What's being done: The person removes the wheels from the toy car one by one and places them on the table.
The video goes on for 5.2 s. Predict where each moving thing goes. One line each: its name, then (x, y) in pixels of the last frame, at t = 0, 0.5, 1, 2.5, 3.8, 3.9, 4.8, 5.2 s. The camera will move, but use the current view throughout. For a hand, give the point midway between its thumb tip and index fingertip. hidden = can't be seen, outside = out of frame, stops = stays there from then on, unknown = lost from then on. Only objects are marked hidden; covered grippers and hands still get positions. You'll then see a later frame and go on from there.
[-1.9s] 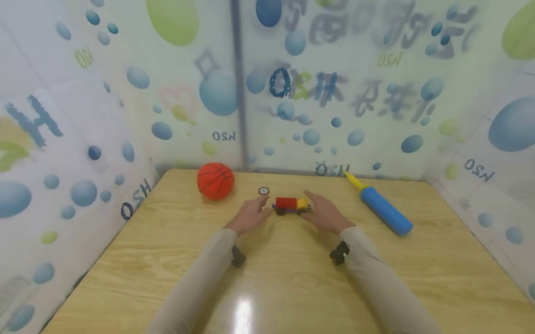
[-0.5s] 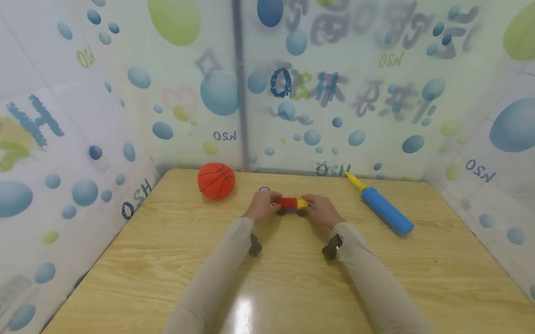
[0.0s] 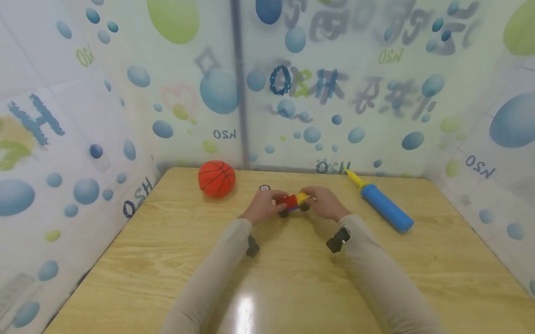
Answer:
red, yellow and blue toy car: (293, 202) (295, 201) (296, 201) (289, 208) (286, 212) (286, 212) (282, 216) (282, 207)
black toy wheel: (304, 207) (305, 205) (304, 204) (296, 195) (295, 199) (294, 199) (293, 204) (293, 191)
black toy wheel: (283, 213) (285, 216) (286, 218) (291, 219) (286, 224) (286, 224) (281, 228) (282, 220)
left hand: (284, 200) (296, 200) (297, 199) (290, 197) (289, 201) (288, 201) (285, 204) (283, 197)
right hand: (297, 196) (298, 196) (296, 195) (290, 196) (290, 205) (289, 206) (288, 208) (291, 192)

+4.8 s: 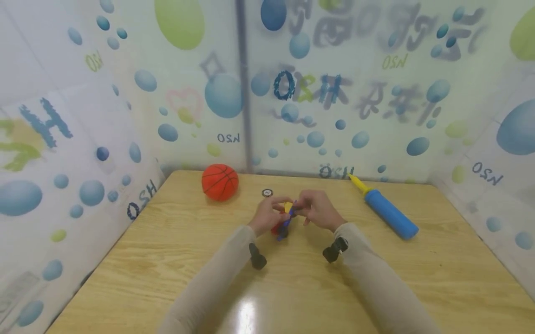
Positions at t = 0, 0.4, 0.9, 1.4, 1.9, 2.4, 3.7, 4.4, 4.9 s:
black toy wheel: (296, 208) (296, 195) (309, 204) (319, 207) (325, 207) (324, 205) hidden hidden (323, 203)
black toy wheel: (283, 232) (284, 224) (282, 226) (282, 227) (283, 229) (283, 228) (288, 224) (289, 219) (288, 218)
left hand: (288, 208) (286, 201) (284, 203) (282, 203) (284, 205) (284, 204) (283, 201) stops
right hand: (291, 212) (294, 196) (307, 203) (317, 205) (323, 205) (325, 205) (298, 206) (285, 218) (280, 220)

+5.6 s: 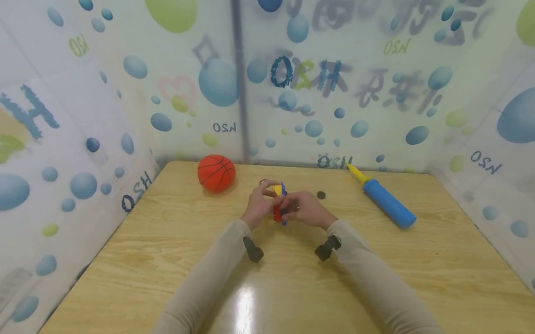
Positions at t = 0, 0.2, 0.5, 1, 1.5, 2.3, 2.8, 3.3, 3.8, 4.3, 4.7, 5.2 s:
black toy wheel: (284, 212) (284, 210) (285, 211) (284, 211) (284, 213) (290, 201) (291, 202) (301, 200) (321, 197) (332, 195) stops
right hand: (276, 214) (277, 214) (279, 214) (274, 215) (274, 218) (282, 204) (284, 203) (294, 201) (316, 200) (327, 197) stops

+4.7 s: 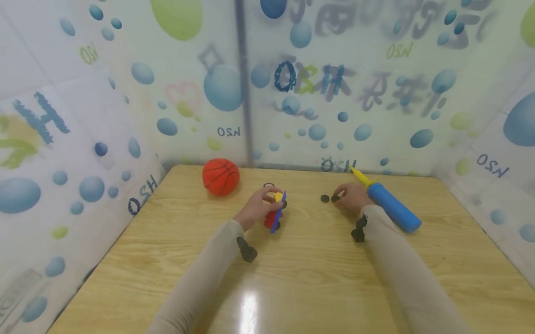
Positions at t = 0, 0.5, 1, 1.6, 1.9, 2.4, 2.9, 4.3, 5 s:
red, yellow and blue toy car: (276, 212) (277, 212) (277, 211) (280, 210) (281, 209) (283, 209) (282, 210) (296, 216) (292, 214)
black toy wheel: (278, 225) (278, 225) hidden hidden hidden hidden hidden (306, 213) (301, 202)
black toy wheel: (284, 204) (286, 204) (286, 205) hidden hidden hidden hidden (287, 234) (292, 227)
left hand: (278, 198) (279, 199) (279, 198) (279, 197) (279, 196) (280, 194) (277, 195) (298, 211) (294, 204)
right hand: (330, 199) (329, 199) (330, 198) (315, 195) (300, 203) (285, 216) (281, 218) (298, 204) (302, 192)

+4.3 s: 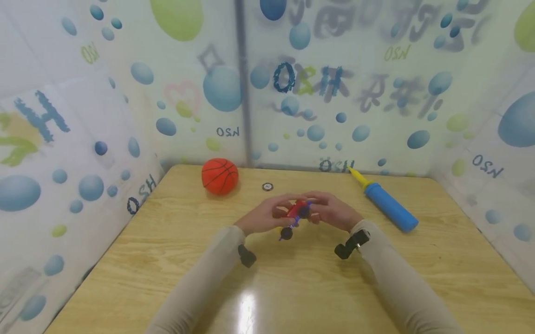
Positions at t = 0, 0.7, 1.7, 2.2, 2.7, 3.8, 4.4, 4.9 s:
red, yellow and blue toy car: (294, 215) (291, 213) (291, 214) (290, 216) (288, 218) (283, 211) (285, 214) (285, 215)
black toy wheel: (304, 212) (300, 201) (300, 200) (299, 202) (297, 204) (314, 200) (332, 197) (340, 198)
black toy wheel: (286, 233) (291, 226) (294, 226) (293, 229) (290, 231) (285, 220) (285, 223) (285, 224)
left hand: (296, 210) (293, 203) (291, 202) (293, 205) (292, 208) (285, 199) (287, 203) (287, 204)
right hand: (297, 203) (301, 192) (291, 201) (291, 204) (289, 207) (311, 197) (328, 193) (339, 195)

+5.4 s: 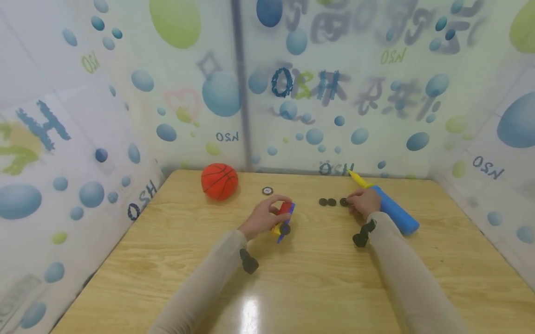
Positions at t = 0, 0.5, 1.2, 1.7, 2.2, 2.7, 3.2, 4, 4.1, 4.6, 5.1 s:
right hand: (344, 199) (343, 200) (340, 195) (324, 188) (293, 213) (284, 224) (281, 226) stops

